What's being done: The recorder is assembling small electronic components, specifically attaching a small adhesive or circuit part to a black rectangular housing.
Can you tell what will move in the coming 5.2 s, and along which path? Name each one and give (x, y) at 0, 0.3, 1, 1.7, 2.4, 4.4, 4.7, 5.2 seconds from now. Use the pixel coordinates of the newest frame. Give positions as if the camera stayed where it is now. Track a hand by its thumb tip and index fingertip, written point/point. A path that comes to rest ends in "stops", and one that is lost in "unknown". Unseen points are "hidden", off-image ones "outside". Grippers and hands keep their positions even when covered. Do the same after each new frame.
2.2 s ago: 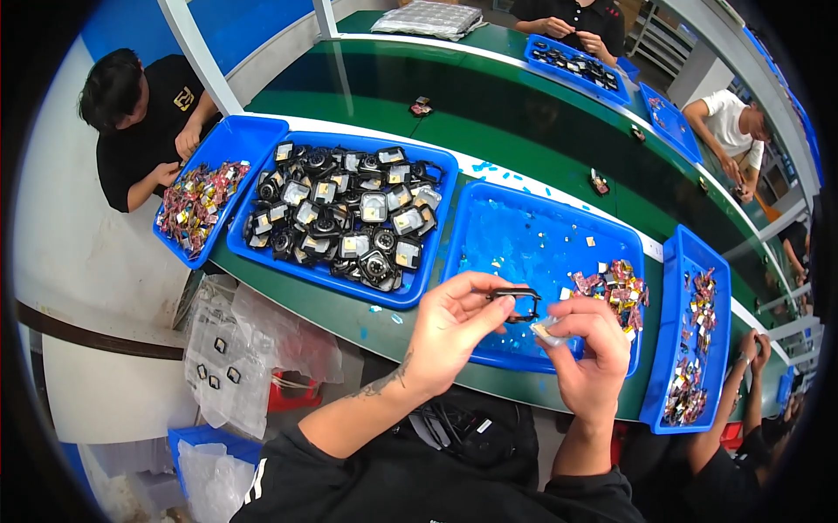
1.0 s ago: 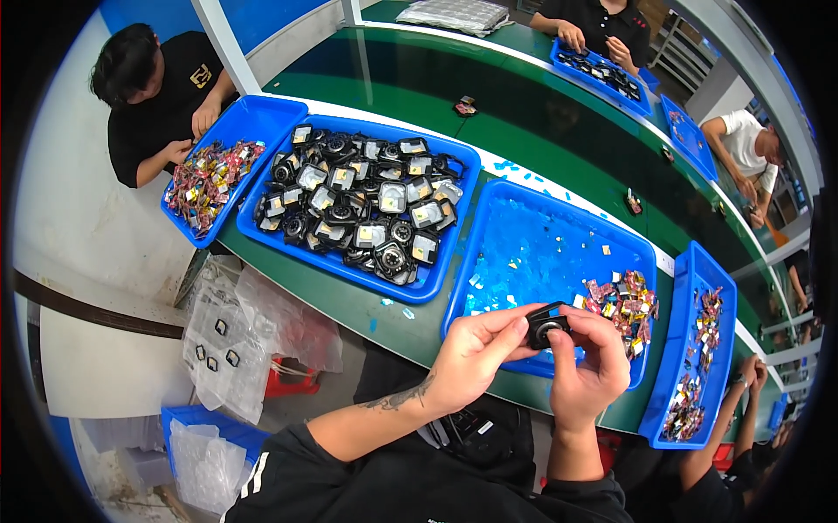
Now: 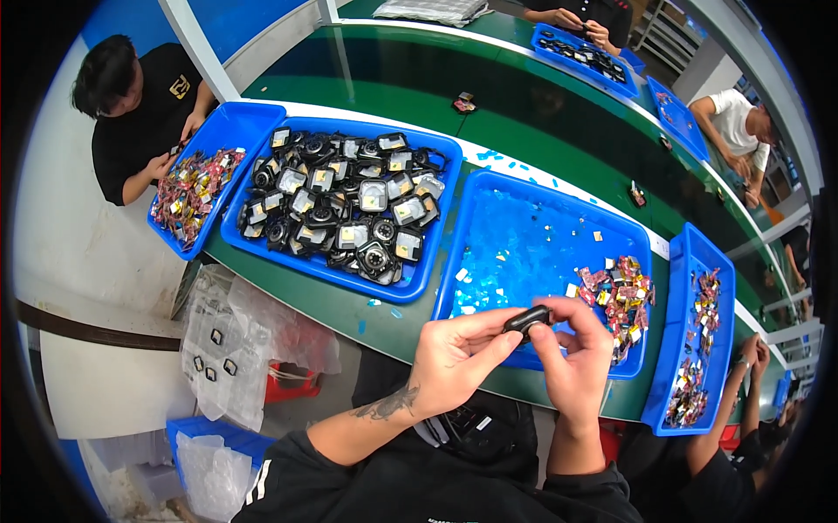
black rectangular housing: (528, 320) (521, 331) (532, 370) (510, 364) (520, 347) (564, 281) (542, 278) (533, 277)
red circuit board with battery: hidden hidden hidden hidden (609, 325) (597, 334) (574, 321) (561, 316)
left hand: (514, 339)/(528, 312) (507, 332)/(521, 315) (509, 381)/(517, 340) (499, 365)/(497, 361) (522, 331)/(529, 329) (587, 336)/(586, 320) (568, 326)/(569, 313) (550, 316)/(551, 305)
right hand: (531, 329)/(547, 305) (525, 338)/(535, 317) (542, 381)/(543, 357) (513, 371)/(521, 346) (612, 337)/(611, 317) (602, 318)/(610, 317) (578, 310)/(589, 310) (578, 310)/(577, 282)

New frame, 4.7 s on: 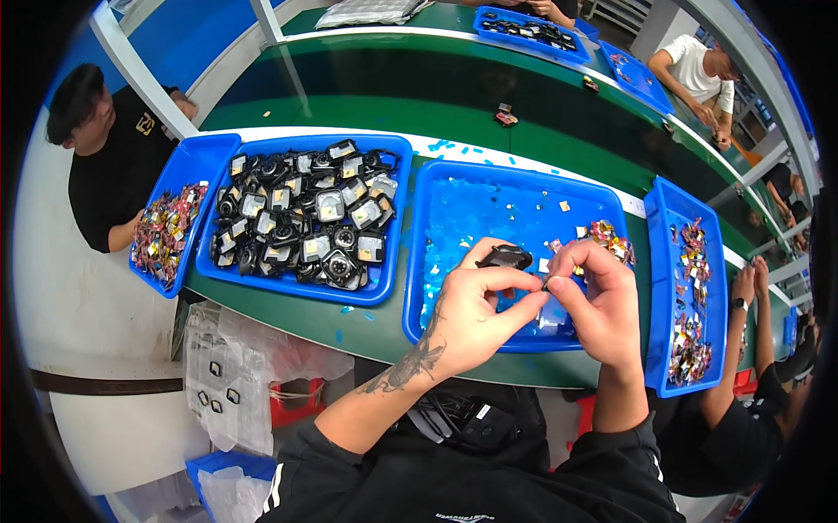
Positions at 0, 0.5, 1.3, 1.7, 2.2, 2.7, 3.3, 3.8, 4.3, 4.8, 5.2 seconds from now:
black rectangular housing: (505, 258) (496, 259) (513, 264) (512, 270) (513, 277) (507, 282) (514, 302) (492, 270) (489, 307) (488, 289) (496, 295)
red circuit board with battery: (546, 295) (532, 292) (516, 308) (517, 311) (515, 321) (514, 325) (515, 343) (512, 304) (512, 324) (504, 310) (504, 302)
left hand: (541, 302)/(539, 289) (520, 294)/(521, 283) (506, 286)/(511, 251) (501, 296)/(508, 256) (500, 308)/(507, 264) (495, 312)/(503, 269) (494, 321)/(504, 285) (484, 312)/(496, 269) (494, 334)/(502, 319) (489, 320)/(498, 286) (491, 316)/(493, 264)
right hand: (548, 284)/(559, 282) (551, 284)/(543, 256) (527, 294)/(533, 283) (525, 290)/(530, 280) (514, 295)/(518, 287) (508, 299)/(514, 290) (511, 311)/(545, 301) (522, 311)/(529, 301) (527, 323)/(529, 308) (510, 309)/(531, 276) (511, 301)/(530, 271)

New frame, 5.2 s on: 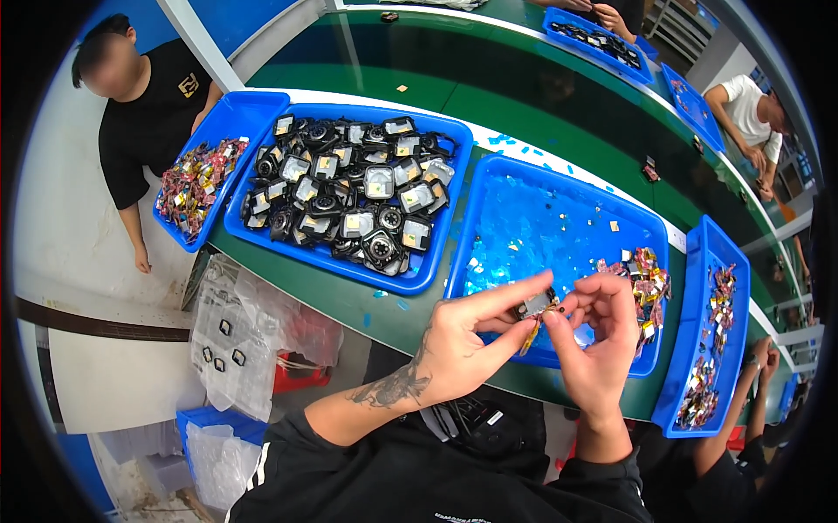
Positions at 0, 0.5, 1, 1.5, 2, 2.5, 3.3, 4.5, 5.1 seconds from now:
black rectangular housing: (537, 306) (563, 158) (683, 197) stops
red circuit board with battery: (545, 315) (560, 162) (683, 199) stops
black rectangular housing: hidden hidden hidden (501, 262) (563, 269) (543, 285) (534, 297) (559, 275) (554, 281)
red circuit board with battery: hidden hidden hidden (598, 289) (607, 313) (585, 306) (573, 313) (553, 321) (560, 319)
left hand: (528, 327)/(541, 274) (497, 297)/(499, 247) (407, 202)/(408, 179) (505, 246)/(515, 233) (581, 324)/(592, 295) (562, 320)/(568, 306) (557, 303)/(568, 300) (544, 300)/(554, 260) (535, 309)/(547, 271)
right hand: (549, 315)/(575, 288) (578, 168)/(580, 148) (601, 137)/(602, 128) (598, 302)/(604, 294) (610, 314)/(609, 304) (587, 306)/(596, 299) (589, 306)/(592, 296) (560, 299)/(563, 286) (553, 300)/(558, 295)

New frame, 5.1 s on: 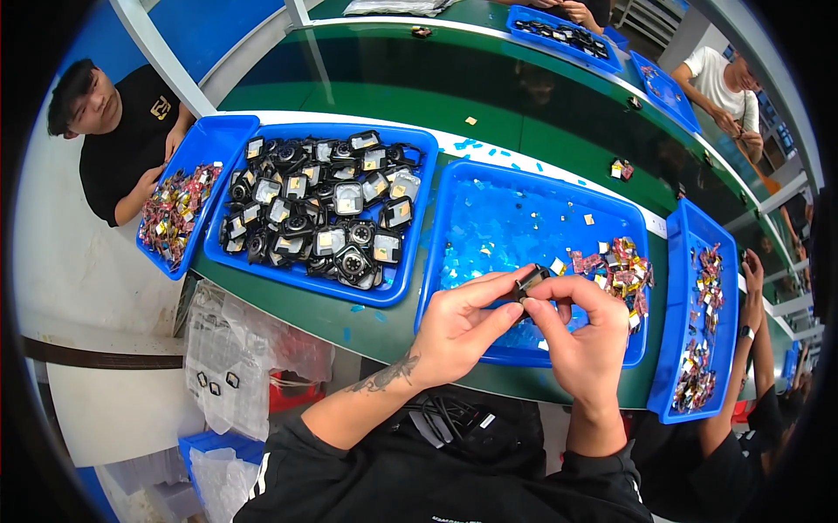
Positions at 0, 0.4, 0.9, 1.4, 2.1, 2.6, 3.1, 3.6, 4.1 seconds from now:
black rectangular housing: (530, 282) (532, 301) (531, 272) (524, 289) (523, 303) (526, 301) (519, 306) (507, 287) (554, 145)
red circuit board with battery: (540, 320) (529, 335) (544, 309) (552, 319) (550, 325) (546, 307) (534, 307) (517, 289) (554, 141)
left hand: (513, 312)/(524, 273) (510, 316)/(525, 271) (510, 304)/(540, 290) (500, 313)/(513, 298) (504, 317)/(527, 305) (521, 316)/(528, 307) (515, 326)/(520, 276) (511, 309)/(504, 262) (351, 204)/(350, 178)
right hand: (530, 302)/(535, 297) (540, 305)/(556, 304) (548, 319)/(555, 303) (547, 320)/(551, 289) (561, 321)/(562, 285) (542, 323)/(556, 278) (536, 322)/(559, 275) (515, 309)/(536, 257) (548, 153)/(567, 140)

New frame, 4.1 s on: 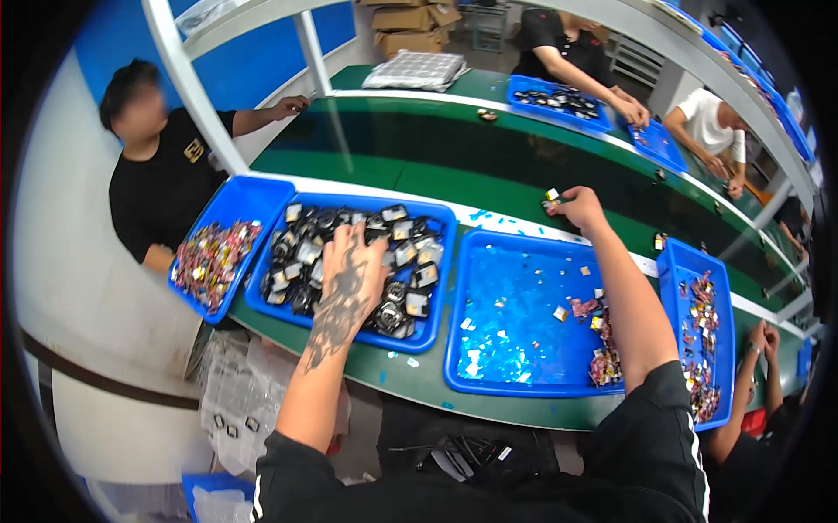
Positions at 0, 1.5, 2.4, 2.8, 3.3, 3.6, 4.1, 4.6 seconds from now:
black rectangular housing: (553, 205) (611, 215) stops
red circuit board with battery: (553, 201) (611, 213) stops
black rectangular housing: hidden (531, 314) (515, 318) (499, 314) (532, 338) (509, 309) (540, 322) (542, 321)
red circuit board with battery: hidden (572, 329) (557, 335) (537, 315) (547, 362) (568, 348) (547, 357) (548, 357)
left hand: (382, 263)/(382, 241) (554, 336)/(554, 325) (548, 349)/(546, 337) (530, 329)/(529, 322) (545, 355)/(551, 353) (514, 317)/(519, 282) (534, 322)/(540, 305) (534, 335)/(536, 311)
right hand: (548, 213)/(564, 199) (570, 335)/(565, 318) (553, 332)/(561, 329) (568, 319)/(563, 304) (557, 352)/(554, 338) (572, 336)/(576, 333) (558, 336)/(560, 323) (553, 342)/(557, 329)

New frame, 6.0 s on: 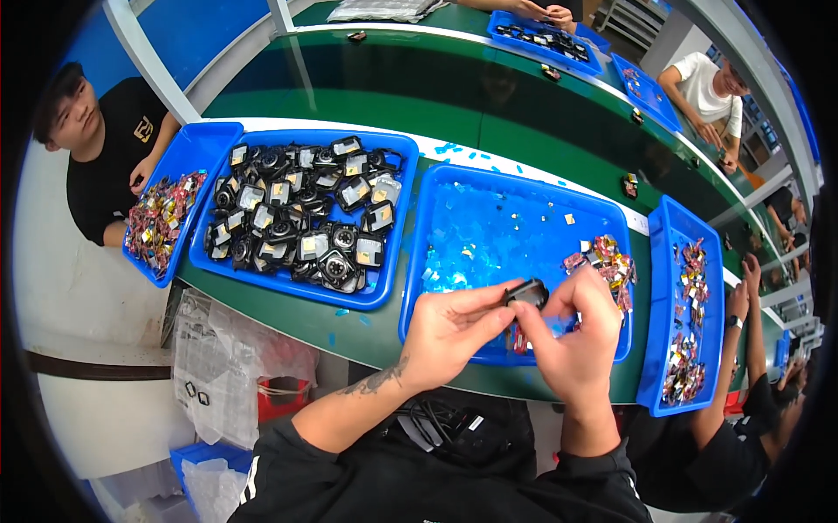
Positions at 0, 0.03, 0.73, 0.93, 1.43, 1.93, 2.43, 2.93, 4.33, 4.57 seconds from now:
black rectangular housing: (526, 295) (523, 291) (520, 299) (509, 301) (513, 303) (509, 298) (505, 303) (502, 294) (571, 147) (571, 147)
red circuit board with battery: (519, 339) (520, 335) (532, 327) (525, 327) (519, 316) (513, 310) (505, 312) (501, 302) (567, 148) (567, 148)
left hand: (506, 316)/(514, 278) (505, 313)/(513, 274) (508, 323)/(526, 302) (499, 325)/(513, 306) (504, 327)/(514, 307) (503, 323)/(498, 274) (498, 318)/(483, 264) (495, 310)/(480, 263) (467, 239)/(463, 222) (466, 259)/(464, 226)
right hand: (527, 306)/(548, 306) (526, 304)/(548, 299) (549, 324)/(548, 311) (544, 319)/(545, 309) (525, 325)/(548, 297) (521, 318)/(547, 292) (535, 308)/(541, 306) (517, 304)/(520, 273) (588, 271)/(585, 258) (583, 275)/(580, 259)

